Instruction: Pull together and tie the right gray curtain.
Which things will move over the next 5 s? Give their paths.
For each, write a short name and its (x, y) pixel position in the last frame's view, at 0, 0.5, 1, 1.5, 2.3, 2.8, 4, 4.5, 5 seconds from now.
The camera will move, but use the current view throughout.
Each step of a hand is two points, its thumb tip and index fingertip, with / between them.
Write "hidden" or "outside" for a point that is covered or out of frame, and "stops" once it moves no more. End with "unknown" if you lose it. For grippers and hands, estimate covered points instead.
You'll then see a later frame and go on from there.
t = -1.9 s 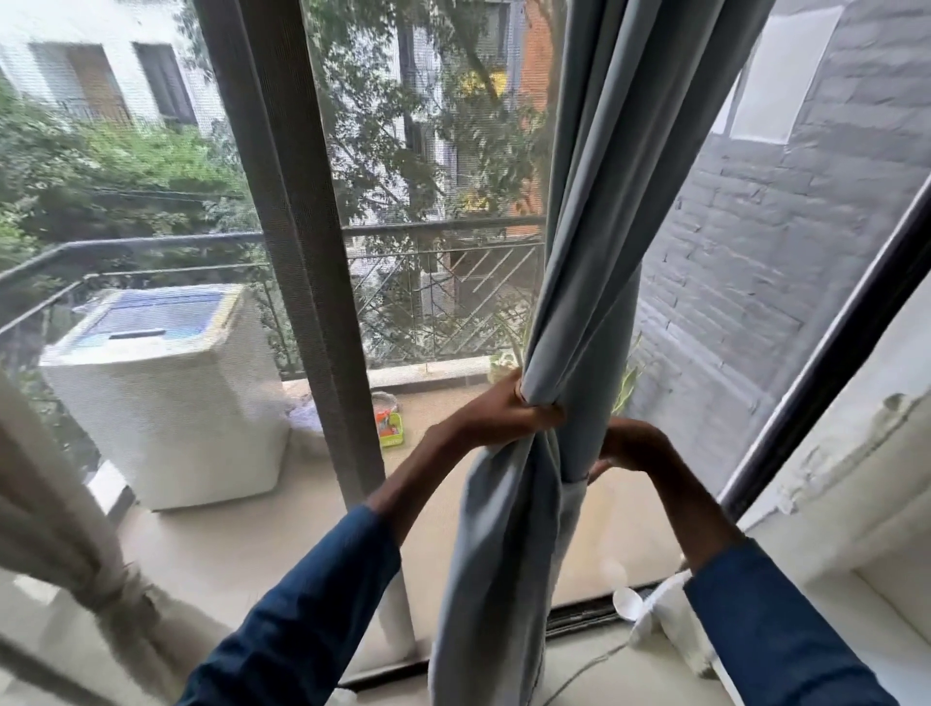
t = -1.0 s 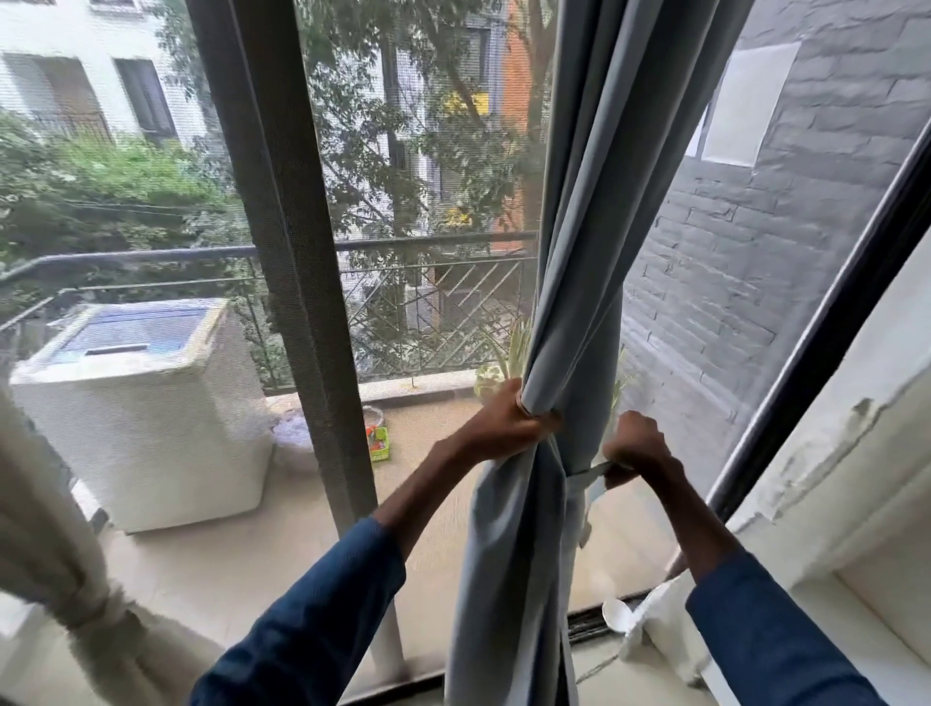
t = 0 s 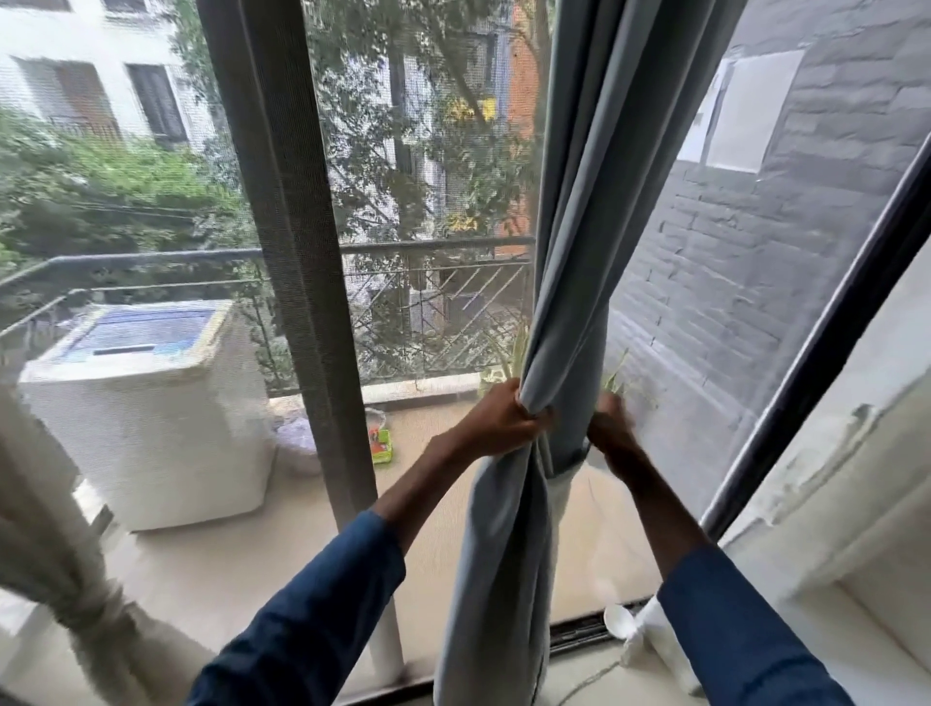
gray curtain: (564, 349) (550, 364) (540, 363) (525, 356) (543, 372) (545, 361) (542, 359) (538, 368) (535, 371)
gray fabric tieback: (567, 466) (547, 491) (495, 470) (544, 476) (564, 457) (544, 451) (541, 448) (520, 474) (515, 479)
left hand: (547, 414)/(541, 397) (536, 408)/(518, 411) (527, 403)/(525, 405) (518, 395)/(509, 396) (537, 441)/(530, 425) (536, 440)/(528, 430) (523, 442)/(529, 429) (517, 440)/(517, 428) (511, 442)/(515, 429)
right hand: (554, 404)/(567, 410) (541, 425)/(520, 419) (515, 473)/(532, 434) (531, 474)/(526, 447) (605, 436)/(614, 431) (572, 441)/(566, 419) (576, 430)/(563, 415) (549, 442)/(531, 422) (546, 462)/(531, 449)

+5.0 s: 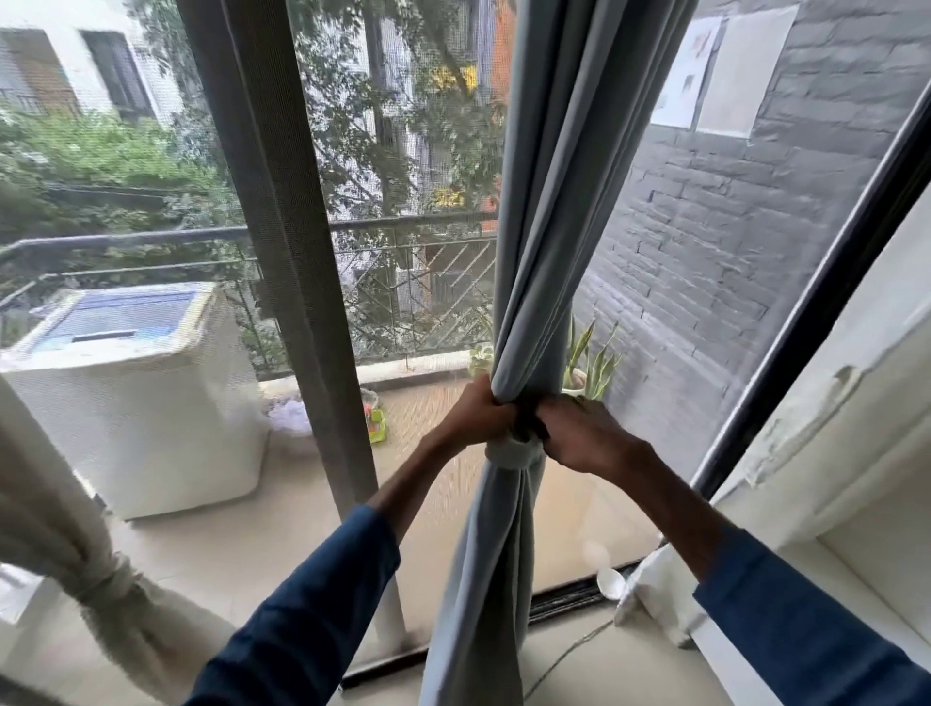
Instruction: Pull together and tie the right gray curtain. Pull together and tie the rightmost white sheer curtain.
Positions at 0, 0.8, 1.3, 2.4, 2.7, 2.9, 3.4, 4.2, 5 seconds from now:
gray fabric tieback: (515, 450) (514, 431) (512, 430) (512, 427) (526, 435) (533, 433) (539, 438) (576, 465) hidden
left hand: (511, 413)/(514, 400) (509, 405)/(511, 399) (501, 398)/(503, 395) (509, 394)/(500, 395) (524, 396)/(513, 396) (543, 397)/(520, 394) (546, 452)/(500, 468) (729, 453)/(707, 456) outside
right hand: (546, 432)/(530, 420) (537, 420)/(529, 405) (527, 446)/(522, 438) (523, 452)/(520, 453) (524, 479)/(521, 479) (528, 472)/(525, 472) (560, 464)/(553, 464) (752, 449)/(738, 438) outside

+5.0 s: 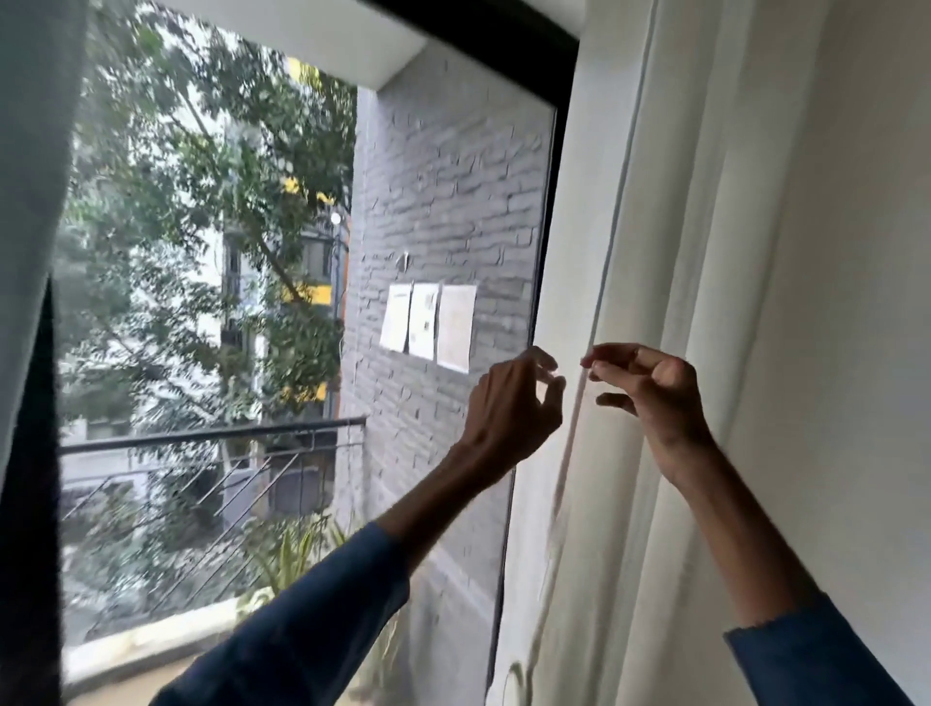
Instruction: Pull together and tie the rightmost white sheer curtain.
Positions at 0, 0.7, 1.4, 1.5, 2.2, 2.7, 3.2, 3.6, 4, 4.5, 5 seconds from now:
white sheer curtain: (640, 335) (648, 196) (460, 117) (451, 102) (514, 92) (507, 79) (509, 71) (548, 87) (564, 95) (500, 94) (500, 99)
left hand: (559, 378)/(554, 367) (652, 73)/(610, 66) outside outside outside outside outside outside outside outside outside
right hand: (601, 367)/(592, 356) (656, 120)/(695, 103) outside outside outside outside outside outside outside outside outside

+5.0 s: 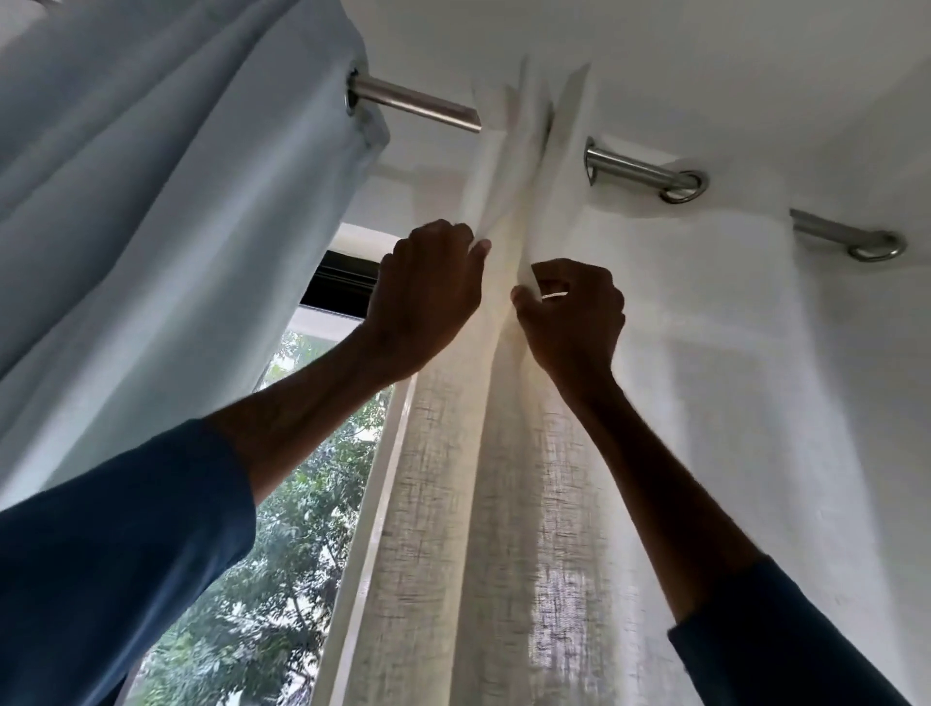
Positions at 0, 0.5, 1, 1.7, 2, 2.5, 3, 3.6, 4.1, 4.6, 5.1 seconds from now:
white sheer curtain: (567, 422) (575, 428) (586, 441) (631, 441) (628, 442) (577, 447) (581, 452) (594, 465) (602, 473) (593, 446) (566, 427)
left hand: (489, 232)/(464, 257) (471, 278)/(490, 278) (504, 286)/(493, 313) (536, 346)/(506, 347) (516, 335)/(489, 342) (476, 321)/(454, 344) (504, 336)/(480, 365) (510, 354)/(487, 384) (548, 330)/(509, 380) (521, 350)/(489, 377) (510, 359)/(486, 377)
right hand: (521, 283)/(525, 274) (520, 285)/(527, 271) (512, 314)/(512, 314) (700, 334)/(798, 345) (739, 344)/(742, 356) (508, 312)/(507, 314) (529, 355)/(539, 391) (546, 378)/(545, 378) (511, 399)/(516, 392) (644, 378)/(727, 351) (661, 362)/(665, 359)

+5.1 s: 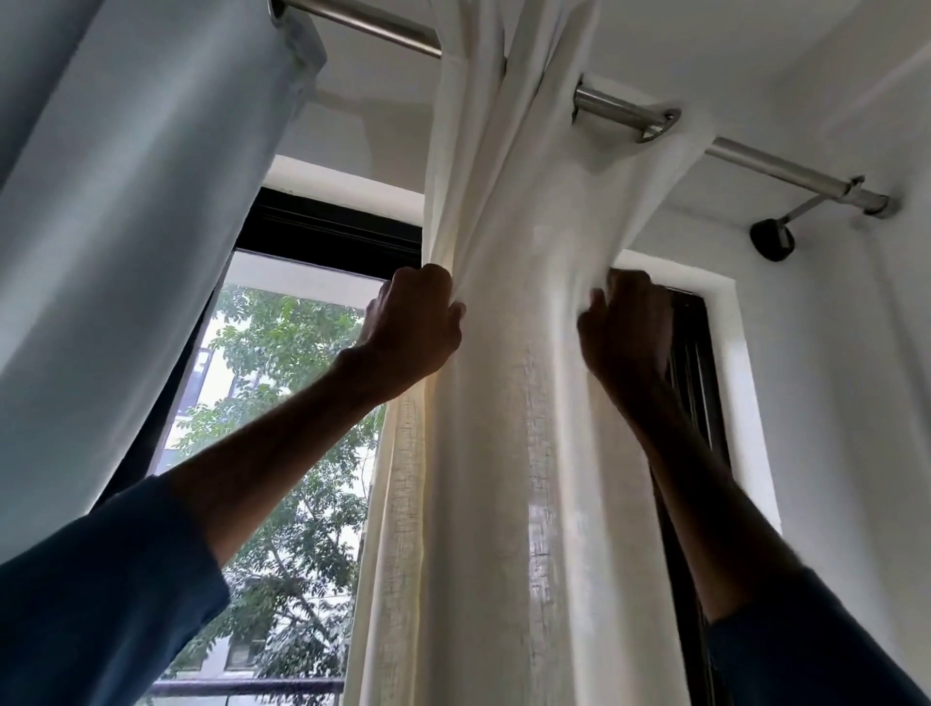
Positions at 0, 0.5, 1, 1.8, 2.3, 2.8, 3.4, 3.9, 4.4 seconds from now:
white sheer curtain: (516, 364) (441, 433) (464, 434) (468, 469) (479, 528) (488, 609) outside outside outside
left hand: (460, 298)/(435, 315) (441, 364)/(421, 365) (457, 419)/(442, 460) (478, 442)/(477, 424) (468, 504)/(448, 465) (485, 623)/(478, 545) outside outside outside
right hand: (607, 297)/(611, 295) (454, 365)/(452, 374) (453, 496)/(454, 442) (492, 435)/(458, 438) (494, 526)/(505, 518) (500, 690)/(494, 641) outside outside outside

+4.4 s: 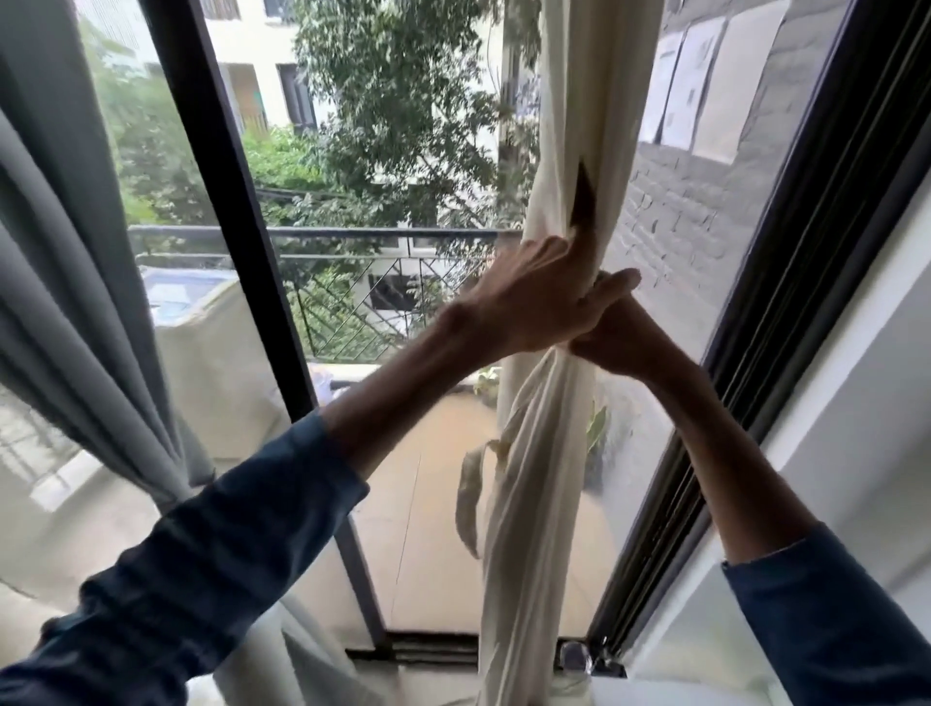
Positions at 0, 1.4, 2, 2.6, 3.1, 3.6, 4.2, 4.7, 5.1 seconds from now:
white sheer curtain: (567, 313) (517, 395) (517, 386) (517, 404) (517, 406) (494, 397) (496, 392) (492, 387) (499, 393)
white fabric tieback: (470, 495) (447, 466) (449, 478) hidden hidden (475, 481) (475, 501) (469, 478) (477, 487)
left hand: (640, 264)/(587, 148) (448, 473)/(462, 460) (456, 485)/(462, 477) (480, 517)/(504, 465) (480, 507)/(509, 484) (481, 470)/(481, 448) (468, 478)/(487, 442) (464, 477)/(478, 445) (466, 488)/(475, 449)
right hand: (553, 319)/(551, 284) (480, 441)/(478, 437) (470, 437)/(475, 456) (462, 476)/(479, 470) (473, 485)/(481, 478) (481, 490)/(491, 480) (487, 472)/(512, 478) (456, 480)/(477, 460) (464, 488)/(483, 462)

